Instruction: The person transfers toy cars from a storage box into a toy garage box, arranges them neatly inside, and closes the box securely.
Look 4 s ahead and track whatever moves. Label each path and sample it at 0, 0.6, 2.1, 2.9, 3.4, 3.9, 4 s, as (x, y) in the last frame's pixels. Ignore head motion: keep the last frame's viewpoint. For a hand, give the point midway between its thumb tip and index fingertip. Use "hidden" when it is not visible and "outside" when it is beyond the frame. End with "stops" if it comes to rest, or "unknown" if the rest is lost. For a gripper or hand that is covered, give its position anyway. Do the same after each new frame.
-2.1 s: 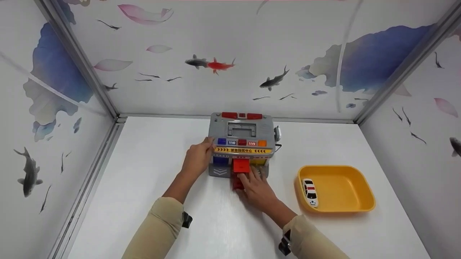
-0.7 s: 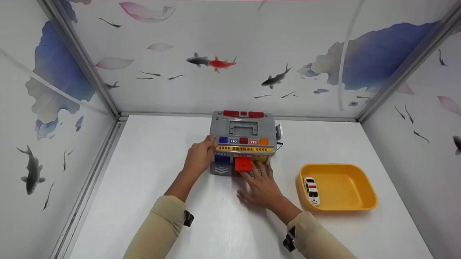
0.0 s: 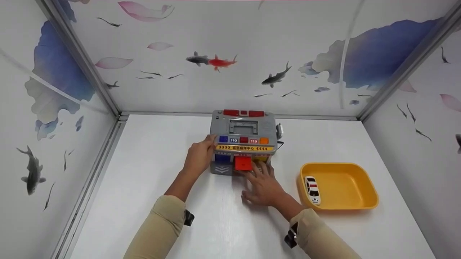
right hand: (244, 181) (245, 175) (252, 181) (247, 163) (243, 159) stops

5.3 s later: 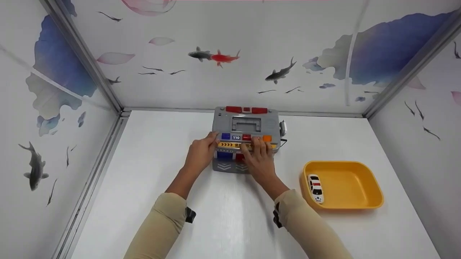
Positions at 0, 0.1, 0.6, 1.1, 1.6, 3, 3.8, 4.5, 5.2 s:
right hand: (247, 151) (248, 151) (247, 151) (248, 149) (249, 151) (228, 148) (231, 155) (275, 168) (309, 176)

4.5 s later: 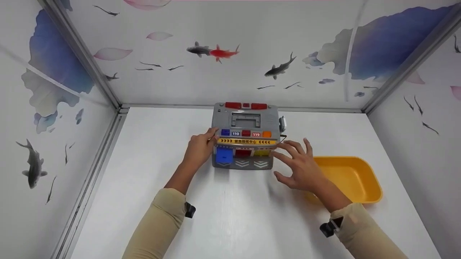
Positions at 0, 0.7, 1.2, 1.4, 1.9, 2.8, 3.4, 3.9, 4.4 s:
white toy police car: (315, 183) (315, 183) (315, 182) (316, 183) (315, 182) (317, 172) (295, 173) (277, 179) (259, 184)
right hand: (275, 163) (309, 172) (314, 184) (313, 184) (313, 182) (313, 173) (290, 175) (273, 179) (255, 183)

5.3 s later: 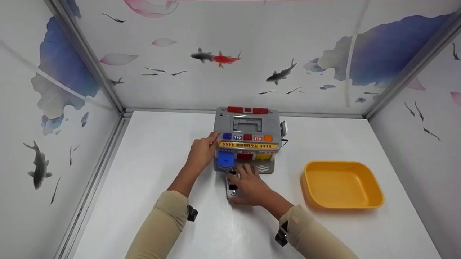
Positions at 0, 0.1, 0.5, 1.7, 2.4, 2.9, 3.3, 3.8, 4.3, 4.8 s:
white toy police car: (232, 187) (231, 186) (227, 182) (224, 172) hidden hidden hidden hidden hidden hidden
right hand: (230, 188) (229, 187) (225, 183) (228, 172) (231, 172) (230, 175) (232, 175) (231, 172) (234, 176) (240, 171)

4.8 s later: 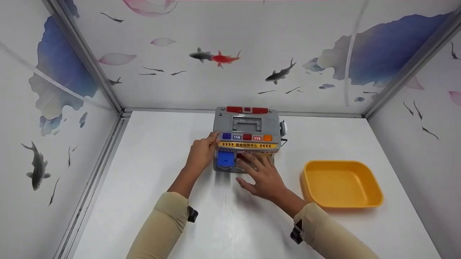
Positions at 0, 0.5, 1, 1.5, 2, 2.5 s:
right hand: (240, 171) (231, 157) (229, 155) (230, 152) (232, 150) (232, 148)

